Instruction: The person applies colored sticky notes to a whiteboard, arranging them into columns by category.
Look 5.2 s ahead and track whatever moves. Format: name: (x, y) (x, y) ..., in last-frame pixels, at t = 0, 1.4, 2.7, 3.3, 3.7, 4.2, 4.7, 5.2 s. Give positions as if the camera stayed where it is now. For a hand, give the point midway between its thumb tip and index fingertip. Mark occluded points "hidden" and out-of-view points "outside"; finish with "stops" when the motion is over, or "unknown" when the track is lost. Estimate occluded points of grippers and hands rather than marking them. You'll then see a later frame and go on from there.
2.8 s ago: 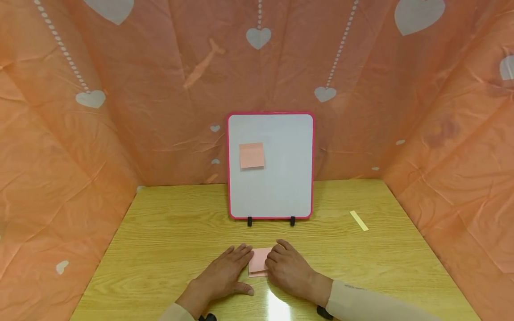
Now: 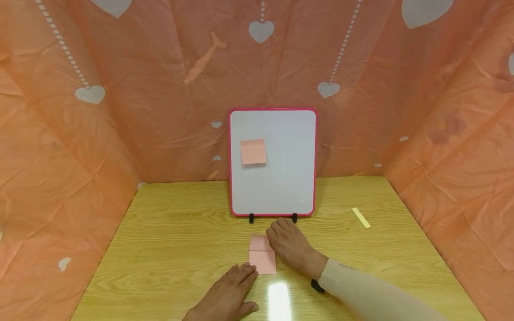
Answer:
pink sticky note: (260, 243) (262, 232) (254, 178) (253, 175) (253, 178) (253, 181) stops
left hand: (255, 289) (254, 290) (256, 288) (255, 289) (254, 289) (255, 290) (254, 289) (250, 269)
right hand: (271, 236) (274, 224) (263, 183) (262, 182) (261, 184) (255, 188) stops

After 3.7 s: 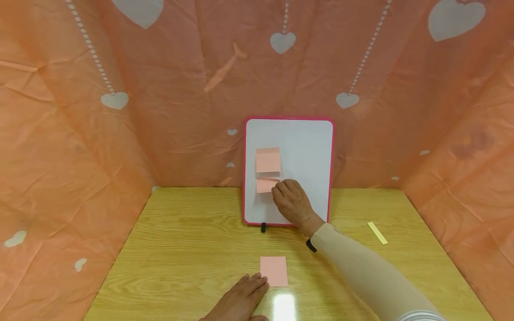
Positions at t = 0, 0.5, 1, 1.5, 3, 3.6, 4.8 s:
left hand: (266, 301) (266, 301) (266, 301) (262, 280) (254, 195) (267, 194) (267, 193)

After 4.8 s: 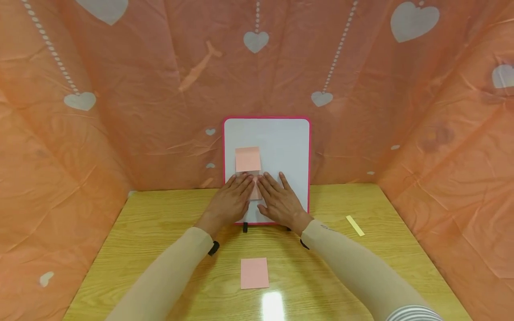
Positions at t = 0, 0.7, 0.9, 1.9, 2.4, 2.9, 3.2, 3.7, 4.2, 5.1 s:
left hand: (247, 192) (235, 194) (235, 194) (237, 194) (236, 194) (234, 194) (233, 194) (244, 217) (251, 257) unknown
right hand: (255, 194) (248, 194) (251, 194) (256, 196) (248, 193) (257, 194) (260, 195) (275, 206) (312, 219) (348, 234)

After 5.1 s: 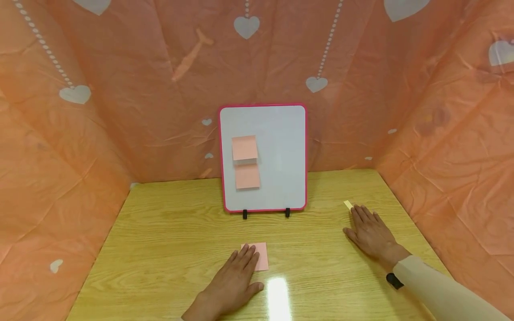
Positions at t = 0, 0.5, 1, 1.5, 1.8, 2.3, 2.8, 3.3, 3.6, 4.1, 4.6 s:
pink sticky note pad: (255, 256) (256, 256) (248, 255) (241, 253) (233, 253) (232, 254) (232, 254) (223, 247) stops
narrow yellow sticky note pad: (350, 207) (348, 208) (336, 215) (313, 224) (301, 230) (279, 238) (272, 245) stops
right hand: (346, 219) (344, 222) (335, 230) (312, 241) (297, 247) (276, 255) (268, 262) (274, 258) stops

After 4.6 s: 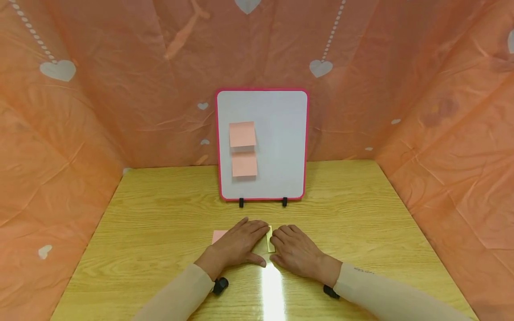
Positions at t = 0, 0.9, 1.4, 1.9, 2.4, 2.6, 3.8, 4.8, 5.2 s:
right hand: (269, 250) (269, 249) (270, 248) (269, 249) (269, 249) (271, 247) (272, 245) (273, 242) (273, 240)

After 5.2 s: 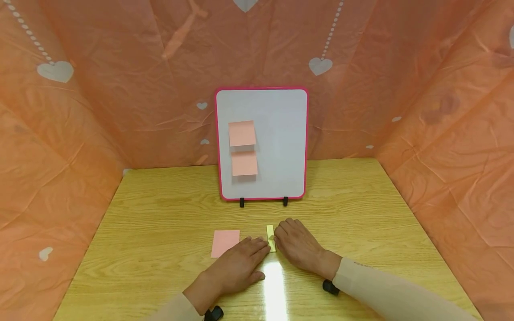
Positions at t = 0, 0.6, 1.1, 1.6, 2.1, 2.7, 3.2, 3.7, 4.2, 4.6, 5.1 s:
yellow sticky note strip: (271, 233) (271, 230) (272, 226) (271, 224) (271, 223) (271, 219) (273, 200) (279, 169) (281, 140) (282, 129) (283, 127)
right hand: (274, 239) (274, 231) (276, 222) (274, 218) (274, 217) (276, 211) (277, 202) (282, 171) (282, 141) (283, 130) (284, 127)

